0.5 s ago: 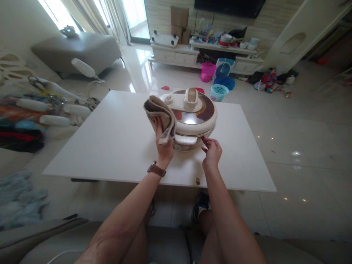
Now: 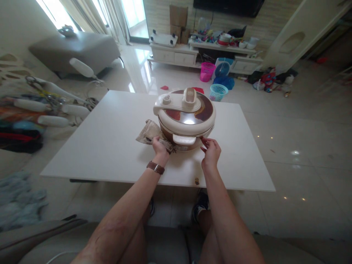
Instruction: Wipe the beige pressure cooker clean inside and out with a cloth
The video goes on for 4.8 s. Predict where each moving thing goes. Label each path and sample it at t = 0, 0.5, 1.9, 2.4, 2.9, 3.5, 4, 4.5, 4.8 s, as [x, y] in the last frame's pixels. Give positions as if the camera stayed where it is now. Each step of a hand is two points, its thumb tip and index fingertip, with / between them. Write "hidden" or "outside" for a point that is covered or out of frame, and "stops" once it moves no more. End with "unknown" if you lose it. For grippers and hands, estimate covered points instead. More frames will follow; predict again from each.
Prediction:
beige patterned cloth: [152, 134] hidden hidden [174, 153] [163, 115] [152, 130] [187, 127] [150, 125] [142, 128]
right hand: [208, 142]/[206, 140] [208, 142]/[205, 140] [213, 140]/[210, 139] [216, 141]/[214, 140] [211, 141]/[209, 140] [210, 140]/[208, 138] [211, 142]/[210, 140] stops

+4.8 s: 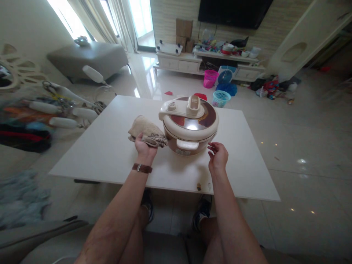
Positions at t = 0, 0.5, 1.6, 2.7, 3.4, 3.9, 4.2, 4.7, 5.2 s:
beige patterned cloth: [147, 132] [166, 131] [194, 128] [201, 129] [205, 128] [187, 138] [201, 134] [217, 142] [218, 140]
left hand: [141, 132]/[145, 127] [146, 130]/[158, 124] [175, 149]/[176, 149] [181, 142]/[182, 147] [180, 143]/[181, 148] [162, 141]/[162, 140] [165, 142]/[166, 140] [172, 142]/[169, 132] [170, 142]/[168, 132]
right hand: [216, 145]/[214, 144] [206, 153]/[191, 153] [181, 145]/[182, 127] [190, 146]/[190, 131] [195, 148]/[199, 132] [181, 160]/[180, 146] [195, 153]/[199, 139] [211, 145]/[210, 144] [211, 141]/[210, 140]

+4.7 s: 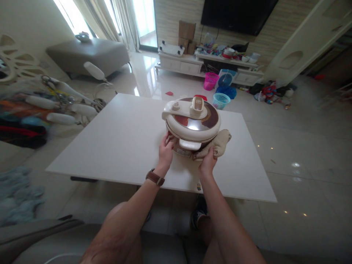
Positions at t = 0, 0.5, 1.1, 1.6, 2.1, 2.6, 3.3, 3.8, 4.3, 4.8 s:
beige patterned cloth: [218, 144] [219, 142] [221, 140] [214, 146] [190, 157] [193, 155] [218, 143] [213, 144] [217, 143] [214, 148]
left hand: [175, 142]/[171, 132] [172, 142]/[171, 132] [173, 142]/[172, 132] [171, 140]/[171, 132] [168, 137]/[170, 133] [165, 137]/[170, 134] [168, 139]/[171, 134] [170, 141]/[173, 134] [173, 141]/[173, 132] [173, 142]/[173, 133]
right hand: [212, 146]/[211, 145] [213, 143]/[211, 141] [214, 143]/[213, 141] [206, 149]/[207, 147] [197, 155]/[190, 148] [204, 153]/[199, 145] [208, 147]/[209, 145] [201, 151]/[204, 148] [207, 147]/[208, 145] [214, 145]/[211, 144]

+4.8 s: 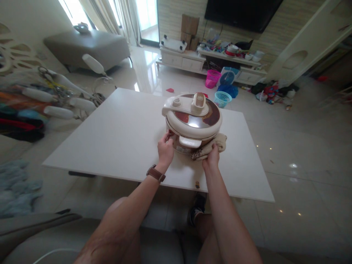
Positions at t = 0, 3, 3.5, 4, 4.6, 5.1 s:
beige patterned cloth: [213, 146] [225, 133] [226, 133] [216, 143] [223, 128] [202, 127]
right hand: [214, 143]/[211, 142] [214, 141]/[214, 138] [216, 140]/[216, 138] [215, 143]/[213, 141] [211, 140]/[211, 137] [186, 146]/[188, 130]

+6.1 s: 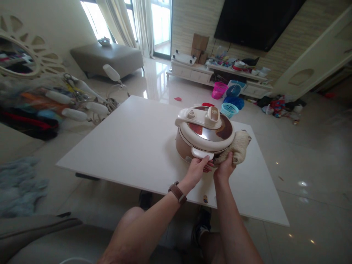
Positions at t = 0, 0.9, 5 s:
beige patterned cloth: [238, 147] [228, 156] [226, 175]
beige pressure cooker body: [198, 151] [195, 149] [168, 140]
beige and brown pressure cooker lid: [205, 128] [205, 128] [173, 118]
left hand: [210, 154]/[213, 163] [203, 154]/[205, 162] [161, 139]/[155, 129]
right hand: [231, 152]/[228, 150] [230, 156]/[226, 152] [169, 105]/[177, 100]

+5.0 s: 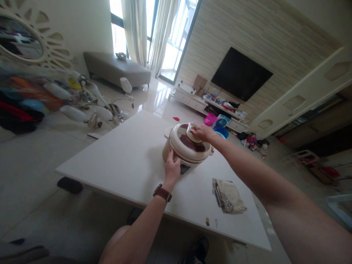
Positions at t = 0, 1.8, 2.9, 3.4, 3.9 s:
beige pressure cooker body: [183, 159] [181, 155] [183, 149] [185, 147] [187, 146]
beige and brown pressure cooker lid: [190, 142] [188, 139] [192, 131] [214, 157] [243, 192]
left hand: [179, 158]/[173, 148] [193, 164]/[171, 149] [189, 156]/[172, 144] unknown
right hand: [189, 131]/[193, 127] [188, 122]/[195, 126] [195, 118]/[200, 119] unknown

